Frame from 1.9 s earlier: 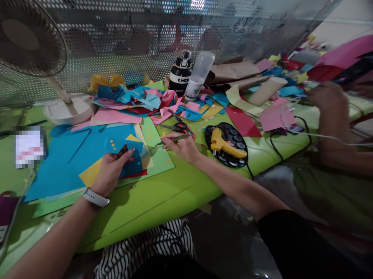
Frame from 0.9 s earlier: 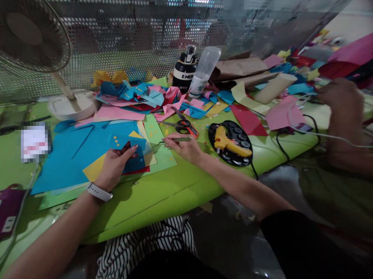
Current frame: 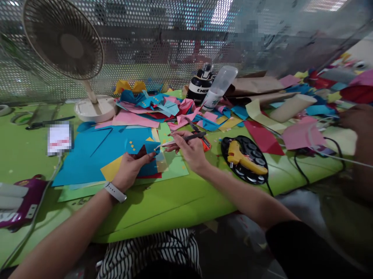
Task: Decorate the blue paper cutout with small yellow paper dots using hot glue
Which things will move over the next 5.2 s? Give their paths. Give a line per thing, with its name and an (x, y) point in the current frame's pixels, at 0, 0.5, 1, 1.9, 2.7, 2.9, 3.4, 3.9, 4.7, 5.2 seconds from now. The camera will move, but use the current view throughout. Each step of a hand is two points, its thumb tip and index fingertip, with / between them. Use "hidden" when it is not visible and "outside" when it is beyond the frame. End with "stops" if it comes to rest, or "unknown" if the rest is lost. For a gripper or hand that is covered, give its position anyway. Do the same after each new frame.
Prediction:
metal tweezers: (184, 139) (192, 145) (195, 142) (191, 142) (189, 138) (189, 139) (187, 141) (189, 140) (196, 137) hidden
left hand: (155, 154)/(150, 156) (157, 155)/(150, 157) (157, 157)/(151, 162) (155, 152)/(148, 155) (159, 156)/(154, 156) (160, 157)/(156, 154) (161, 158)/(157, 156) (161, 158)/(157, 160) (157, 155)/(156, 155) (161, 155)/(158, 158)
right hand: (173, 135)/(171, 137) (173, 140)/(172, 142) (172, 141)/(170, 144) (173, 141)/(172, 144) (180, 134)/(178, 138) (180, 134)/(177, 139) (178, 135)/(177, 140) (178, 135)/(177, 141) (178, 136)/(176, 142) (186, 134)/(180, 139)

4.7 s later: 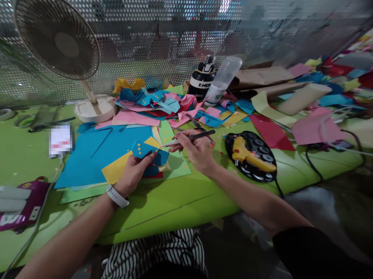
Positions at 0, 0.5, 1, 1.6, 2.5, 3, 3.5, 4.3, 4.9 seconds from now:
blue paper cutout with yellow dots: (149, 152) (149, 152) (144, 151) (141, 155) (139, 143) (138, 143) (137, 145) (139, 142) (140, 142)
metal tweezers: hidden hidden (186, 153) (196, 155) (197, 163) (186, 169) stops
yellow hot glue gun: (249, 155) (249, 155) (249, 155) (249, 155) (249, 155) (244, 151) (186, 151) (176, 156) (176, 155)
left hand: (157, 154)/(156, 154) (160, 154)/(158, 158) (157, 152)/(155, 155) (158, 154)/(154, 153) (150, 147)/(144, 145) (151, 149)/(146, 146) (150, 149)/(147, 151) (151, 150)/(147, 149) (152, 151)/(148, 151)
right hand: (177, 135)/(176, 140) (185, 131)/(181, 137) (163, 152)/(163, 141) (163, 152)/(160, 139) (200, 154)/(180, 151) (242, 157)/(244, 153) (176, 160)/(181, 157) (166, 162)/(178, 162) (165, 161)/(178, 162)

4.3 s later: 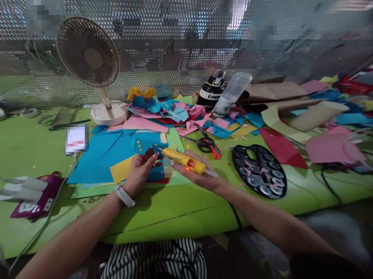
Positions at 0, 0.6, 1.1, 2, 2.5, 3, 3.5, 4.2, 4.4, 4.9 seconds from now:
metal tweezers: (196, 174) (196, 174) (196, 174) (196, 174) (196, 174) (196, 174) (196, 174) (196, 174) (196, 174) (203, 161)
yellow hot glue gun: (185, 161) (185, 161) (185, 161) (184, 160) (184, 161) (184, 161) (182, 167) (255, 163) (259, 166) (259, 166)
right hand: (174, 167)/(186, 168) (173, 166)/(186, 168) (174, 167)/(187, 168) (173, 167)/(184, 167) (173, 167)/(187, 168) (173, 169)/(186, 168) (175, 171)/(182, 168) (256, 166)/(256, 158) (209, 168)/(217, 169) (202, 164)/(203, 164)

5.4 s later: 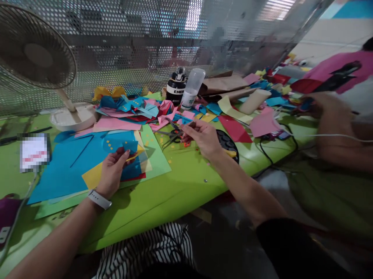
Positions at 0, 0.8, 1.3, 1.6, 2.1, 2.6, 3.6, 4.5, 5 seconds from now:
blue paper cutout with yellow dots: (119, 147) (121, 147) (121, 148) (122, 147) (122, 147) (122, 149) (124, 150) (124, 150) (131, 150)
metal tweezers: (180, 133) (174, 133) (166, 146) (166, 147) (166, 147) (167, 148) (162, 152) (168, 146) (168, 146)
left hand: (131, 152)/(126, 150) (131, 152)/(127, 150) (132, 152)/(127, 151) (133, 153)/(128, 151) (133, 152)/(128, 151) (133, 153)/(128, 152) (133, 154)/(130, 154) (135, 154)/(133, 154) (142, 157)/(140, 160)
right hand: (181, 126)/(185, 130) (163, 130)/(163, 134) (157, 144)/(158, 147) (158, 147)/(157, 148) (158, 149)/(156, 147) (158, 147)/(156, 144) (155, 152)/(154, 148) (160, 142)/(161, 140) (160, 141)/(162, 140)

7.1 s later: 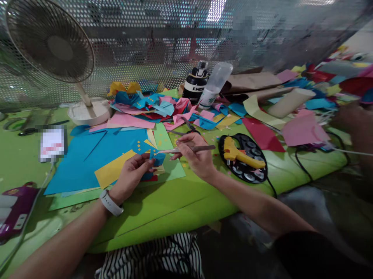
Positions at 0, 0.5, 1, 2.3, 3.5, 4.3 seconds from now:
metal tweezers: (187, 150) (188, 150) (194, 149) (181, 157) stops
right hand: (177, 144)/(181, 142) (177, 144)/(181, 142) (185, 142)/(184, 140) (164, 158)/(161, 146) (165, 157)/(163, 145) (162, 158)/(161, 143)

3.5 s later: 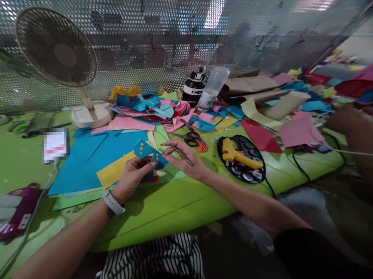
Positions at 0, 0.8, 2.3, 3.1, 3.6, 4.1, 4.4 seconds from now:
blue paper cutout with yellow dots: (150, 154) (150, 154) (138, 146) (139, 146) (139, 147) (134, 145) (134, 146)
metal tweezers: (182, 155) (181, 157) (190, 172) (185, 178) stops
yellow hot glue gun: (238, 156) (238, 156) (238, 156) (233, 152) (235, 145) (194, 151) (170, 154)
left hand: (158, 164)/(155, 160) (160, 166)/(158, 164) (149, 155)/(147, 154) (149, 156)/(147, 153) (149, 156)/(147, 154) (145, 153)/(143, 152) (145, 153)/(144, 153)
right hand: (165, 157)/(163, 146) (162, 159)/(161, 144) (182, 168)/(174, 165) (234, 161)/(234, 152) (221, 151)/(217, 152) unknown

